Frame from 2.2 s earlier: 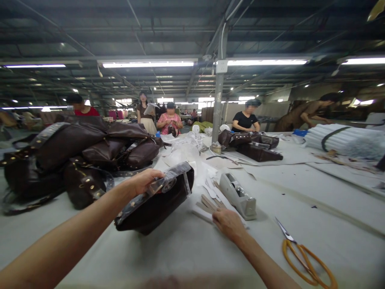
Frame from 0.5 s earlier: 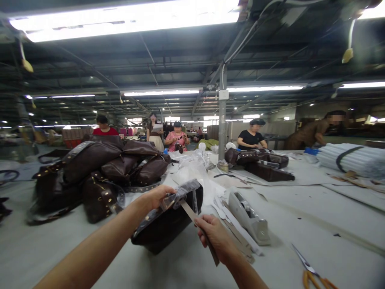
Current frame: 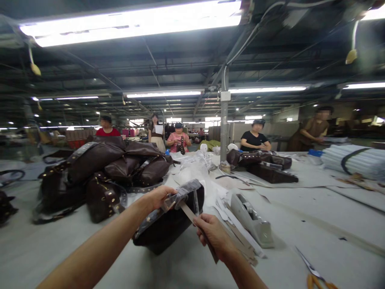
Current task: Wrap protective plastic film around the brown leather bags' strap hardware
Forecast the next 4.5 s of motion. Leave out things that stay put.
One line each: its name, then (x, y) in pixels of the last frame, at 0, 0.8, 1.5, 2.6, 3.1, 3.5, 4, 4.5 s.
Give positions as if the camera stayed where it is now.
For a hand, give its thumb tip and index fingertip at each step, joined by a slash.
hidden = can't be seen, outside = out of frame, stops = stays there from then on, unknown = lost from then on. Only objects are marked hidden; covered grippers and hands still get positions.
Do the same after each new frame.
paper strip: (197, 226) (189, 218) (187, 213) (183, 205) (177, 194) (178, 193) (181, 195) (183, 196)
right hand: (193, 218)/(196, 226) (180, 199)/(181, 206) (187, 200)/(190, 206) (190, 185)/(183, 185) (187, 202)/(183, 203) (185, 200)/(185, 203) (184, 204)/(185, 205) (183, 203)/(181, 202)

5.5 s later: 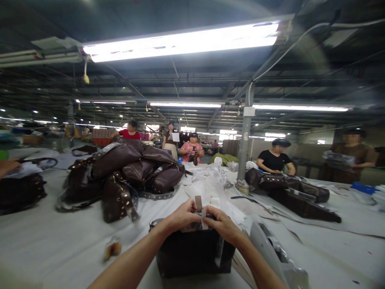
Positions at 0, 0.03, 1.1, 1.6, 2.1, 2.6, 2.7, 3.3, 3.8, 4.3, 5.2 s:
brown leather bag: (194, 247) (194, 247) (191, 234) (193, 234) (194, 247) (191, 245) (190, 244) (191, 244) (190, 242) (192, 241) (195, 242)
paper strip: (201, 210) (201, 210) (201, 206) (201, 207) (204, 212) (202, 213) (201, 213) (201, 210) (200, 214) (202, 215) (203, 218)
left hand: (200, 220)/(198, 210) (200, 220)/(197, 209) (199, 218)/(199, 219) (203, 220)/(206, 220) (201, 220)/(204, 222) (200, 220)/(199, 217) (198, 215)/(198, 217) (199, 215)/(199, 218) (197, 218)/(197, 219) (198, 215)/(197, 218) (202, 218)/(203, 222)
right hand: (204, 220)/(200, 219) (204, 219)/(200, 219) (201, 210)/(203, 217) (204, 213)/(203, 210) (204, 214)/(203, 216) (203, 209)/(200, 212) (202, 208)/(199, 211) (202, 210)/(200, 212) (201, 208)/(198, 212) (202, 209)/(198, 212) (205, 227)/(198, 217)

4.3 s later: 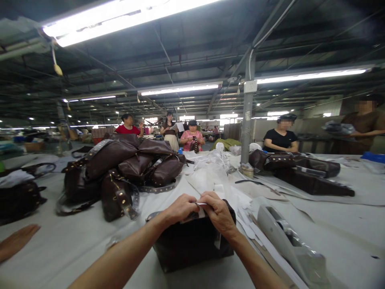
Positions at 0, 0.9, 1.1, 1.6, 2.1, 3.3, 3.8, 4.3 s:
paper strip: (201, 209) (203, 212) (199, 210) (199, 209) (203, 212) (206, 213) (207, 211) (208, 216)
left hand: (197, 210)/(196, 213) (201, 213)/(203, 216) (198, 210)/(202, 212) (196, 207)/(198, 206) (202, 211)/(199, 212) (207, 213)/(203, 215) (206, 212)/(203, 213) (206, 217)/(205, 218)
right hand: (201, 202)/(197, 206) (206, 222)/(197, 212) (207, 216)/(195, 212) (208, 215)/(198, 214) (208, 212)/(204, 216) (294, 229)/(301, 236) unknown

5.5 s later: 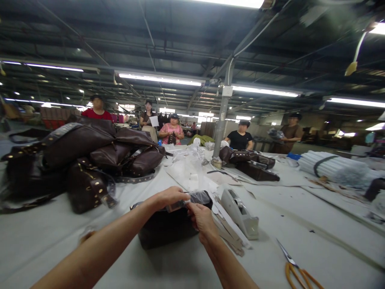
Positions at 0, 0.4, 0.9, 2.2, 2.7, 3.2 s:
brown leather bag: (173, 222) (173, 221) (172, 222) (175, 228) (178, 228) (171, 225)
paper strip: (187, 199) (187, 200) (187, 200) (193, 209) (194, 211) (185, 200)
piece of clear tape: (187, 204) (189, 207) (187, 204) (194, 212) hidden hidden
left hand: (187, 200)/(185, 203) (187, 202)/(186, 203) (186, 202)/(185, 203) (192, 213)/(192, 210) (171, 232)/(173, 206) (160, 212)/(159, 204)
right hand: (186, 201)/(189, 211) (189, 212)/(190, 213) (187, 205)/(190, 206) (198, 216)/(201, 233) (199, 215)/(192, 226) (187, 212)/(182, 190)

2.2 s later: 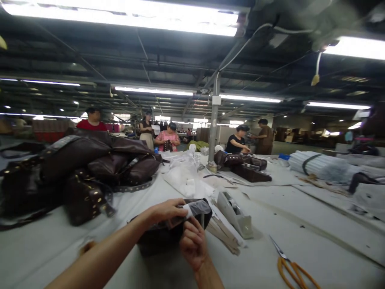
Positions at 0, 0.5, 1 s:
paper strip: (188, 211) (189, 212) (181, 203)
left hand: (187, 214)/(187, 212) (168, 233)/(170, 209) (158, 216)/(156, 209)
right hand: (192, 216)/(197, 233) (193, 215)/(188, 227) (184, 215)/(178, 194)

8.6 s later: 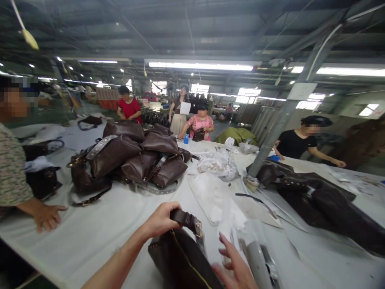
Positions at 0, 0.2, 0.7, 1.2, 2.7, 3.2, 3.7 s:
brown leather bag: (180, 258) (180, 264) (184, 273) (187, 279) (175, 247) (170, 248) (177, 239)
left hand: (180, 225)/(180, 219) (184, 231)/(180, 225) (195, 235)/(200, 227) (192, 241)/(196, 242) (153, 181)/(155, 181) (183, 243)/(169, 213) (184, 271)/(195, 238)
right hand: (217, 266)/(217, 238) (195, 239)/(203, 214) (208, 214)/(197, 211) (209, 221)/(198, 227) (190, 275)/(197, 250) (176, 272)/(170, 260) (162, 284)/(159, 279)

